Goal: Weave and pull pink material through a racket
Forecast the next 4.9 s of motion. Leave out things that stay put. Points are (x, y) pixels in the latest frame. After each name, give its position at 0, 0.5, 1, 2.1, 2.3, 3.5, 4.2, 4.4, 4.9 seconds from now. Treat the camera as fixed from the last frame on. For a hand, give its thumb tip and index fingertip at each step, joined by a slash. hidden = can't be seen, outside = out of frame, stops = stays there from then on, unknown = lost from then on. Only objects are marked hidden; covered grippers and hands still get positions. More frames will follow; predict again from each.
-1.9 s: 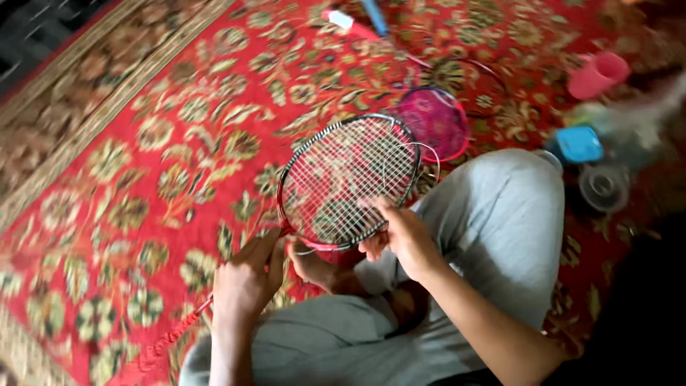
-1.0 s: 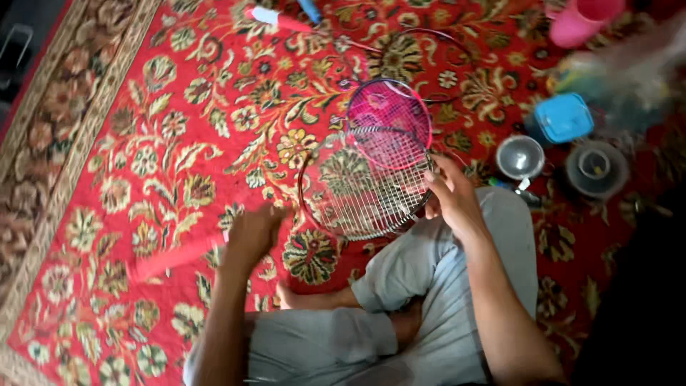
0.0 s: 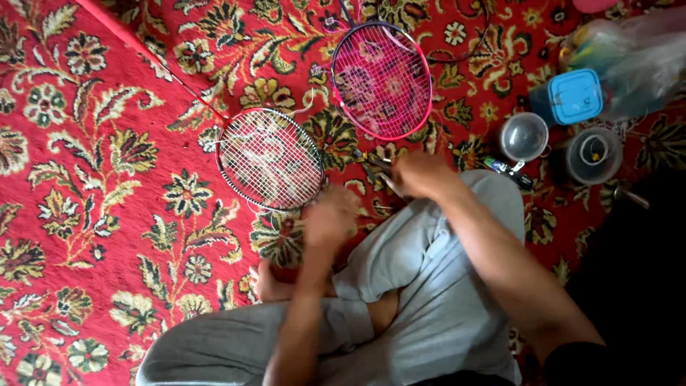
red racket with white strings: (271, 159) (271, 159) (271, 159) (281, 154) (286, 154) (267, 215) stops
pink-strung racket: (382, 81) (382, 81) (387, 89) (306, 111) (290, 120) (287, 202) stops
unstrung dark red racket: (434, 16) (434, 16) (434, 16) (428, 35) (418, 56) outside outside outside outside
left hand: (354, 201)/(348, 204) (396, 197)/(397, 196) (354, 176)/(357, 173) (313, 167)/(280, 168) (295, 182)/(274, 174) outside outside outside outside
right hand: (397, 187)/(398, 182) (393, 178)/(399, 165) (418, 109)/(436, 99) (419, 83)/(428, 73) (407, 101)/(410, 96) outside outside outside outside

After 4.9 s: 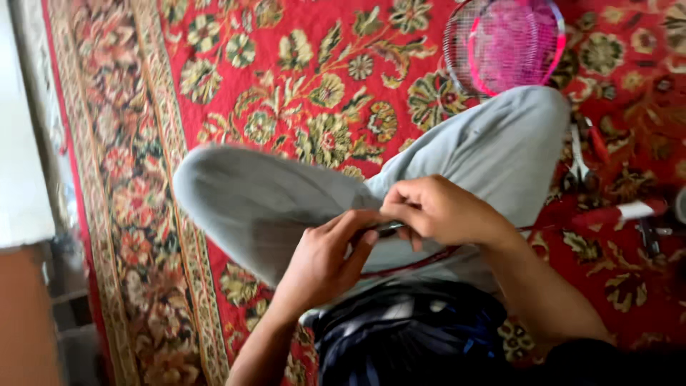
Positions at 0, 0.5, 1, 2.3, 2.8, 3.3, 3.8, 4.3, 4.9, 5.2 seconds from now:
unstrung dark red racket: (397, 247) (369, 239) (367, 238) (375, 232) (371, 235) (374, 240) (379, 239) (371, 237) (367, 242) (365, 241)
left hand: (374, 233)/(384, 220) (350, 209)/(362, 195) (353, 203)/(366, 192) (367, 215)/(368, 210) (378, 238)/(365, 208) (369, 217)/(365, 202) (369, 217)/(371, 206) (368, 227)/(367, 220) (375, 243)/(360, 224) (380, 249)/(361, 227)
right hand: (382, 210)/(394, 223) (383, 195)/(361, 184) (375, 208)/(365, 210) (386, 198)/(365, 176) (368, 208)/(359, 207) (369, 188)/(365, 192) (371, 194)/(366, 164) (384, 206)/(362, 182) (368, 227)/(358, 227) (366, 218)/(358, 223)

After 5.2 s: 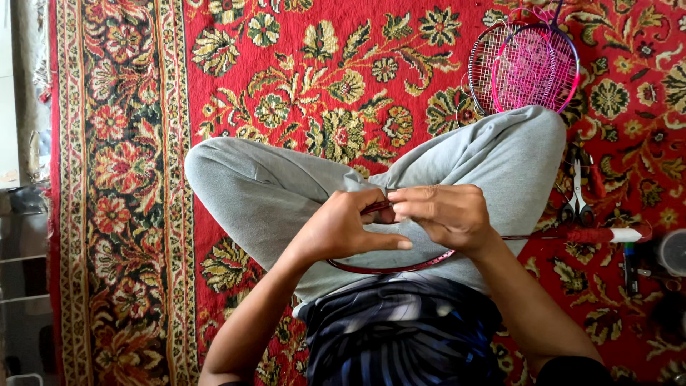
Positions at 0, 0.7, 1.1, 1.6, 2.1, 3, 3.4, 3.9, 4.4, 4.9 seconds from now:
left hand: (407, 245)/(388, 221) (393, 226)/(389, 206) (384, 212)/(396, 208) (388, 212)/(392, 202) (390, 226)/(387, 218) (407, 251)/(385, 214) (405, 243)/(383, 211) (382, 221)/(393, 205) (391, 218)/(404, 205) (385, 213)/(393, 204)
right hand: (402, 211)/(393, 215) (397, 188)/(396, 184) (411, 174)/(400, 178) (424, 192)/(407, 168) (418, 211)/(402, 178) (400, 217)/(394, 218) (401, 192)/(399, 190) (399, 186)/(397, 191) (404, 172)/(403, 191) (421, 170)/(409, 157)

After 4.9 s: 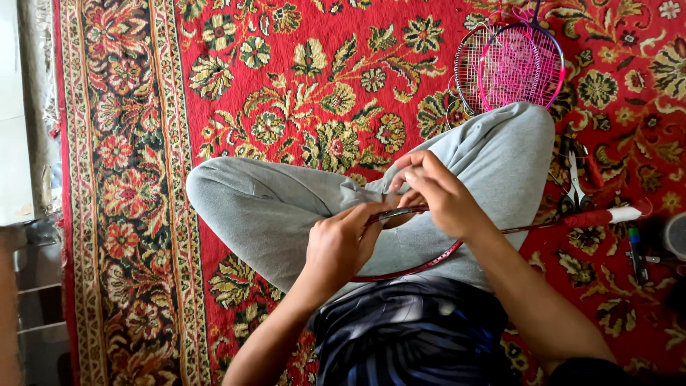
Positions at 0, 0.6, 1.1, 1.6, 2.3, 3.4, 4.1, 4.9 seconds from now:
left hand: (378, 220)/(385, 210) (381, 234)/(378, 230) (381, 239)/(378, 242) (375, 215)/(384, 211) (374, 227)/(388, 204) (381, 219)/(389, 189) (384, 230)/(378, 230) (368, 205)/(378, 193)
right hand: (409, 176)/(398, 164) (429, 221)/(419, 164) (383, 223)/(384, 219) (392, 199)/(390, 201) (394, 179)/(387, 180) (430, 159)/(413, 133) (404, 215)/(386, 191) (394, 215)/(393, 220)

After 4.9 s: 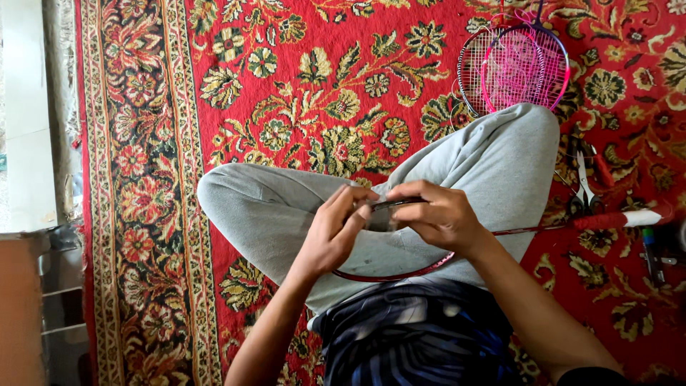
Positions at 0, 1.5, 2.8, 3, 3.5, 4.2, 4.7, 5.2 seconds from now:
left hand: (368, 207)/(379, 195) (393, 199)/(394, 194) (370, 179)/(374, 185) (324, 158)/(301, 142) (391, 223)/(400, 187) (383, 219)/(376, 190) (385, 217)/(409, 201) (371, 215)/(388, 202)
right hand: (395, 216)/(393, 220) (432, 182)/(423, 170) (395, 204)/(393, 213) (401, 201)/(399, 212) (395, 206)/(385, 194) (396, 194)/(391, 193) (401, 160)/(403, 168) (418, 193)/(410, 164)

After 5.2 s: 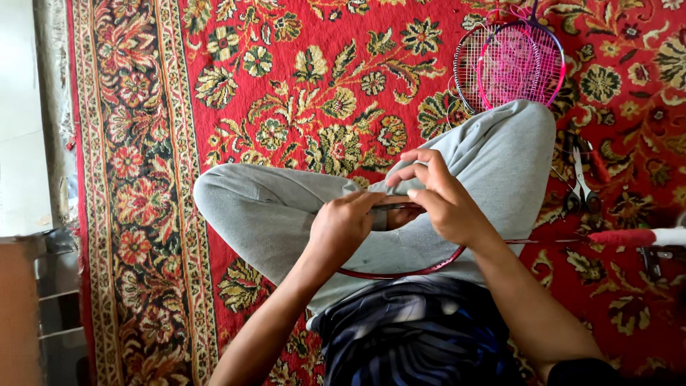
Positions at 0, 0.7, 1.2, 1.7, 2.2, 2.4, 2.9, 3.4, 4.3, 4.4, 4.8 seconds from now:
unstrung dark red racket: (397, 240) (387, 245) (396, 247) (397, 246) (400, 244) (401, 240) (397, 240) (412, 243) (430, 235) (421, 234) (415, 225)
left hand: (367, 212)/(384, 199) (388, 253)/(384, 246) (399, 240)/(383, 203) (364, 211)/(374, 165) (392, 214)/(410, 195) (385, 203)/(398, 200) (390, 224)/(380, 194) (374, 186)/(374, 172) (403, 187)/(406, 144) (398, 186)/(400, 165) (401, 183)/(405, 173)
right hand: (415, 190)/(405, 161) (389, 222)/(386, 215) (398, 212)/(398, 209) (407, 175)/(404, 190) (404, 164)/(397, 176) (404, 170)/(403, 182) (416, 199)/(399, 176) (402, 208)/(398, 205) (467, 146)/(454, 141) (513, 127)/(500, 122) (645, 134)/(649, 121)

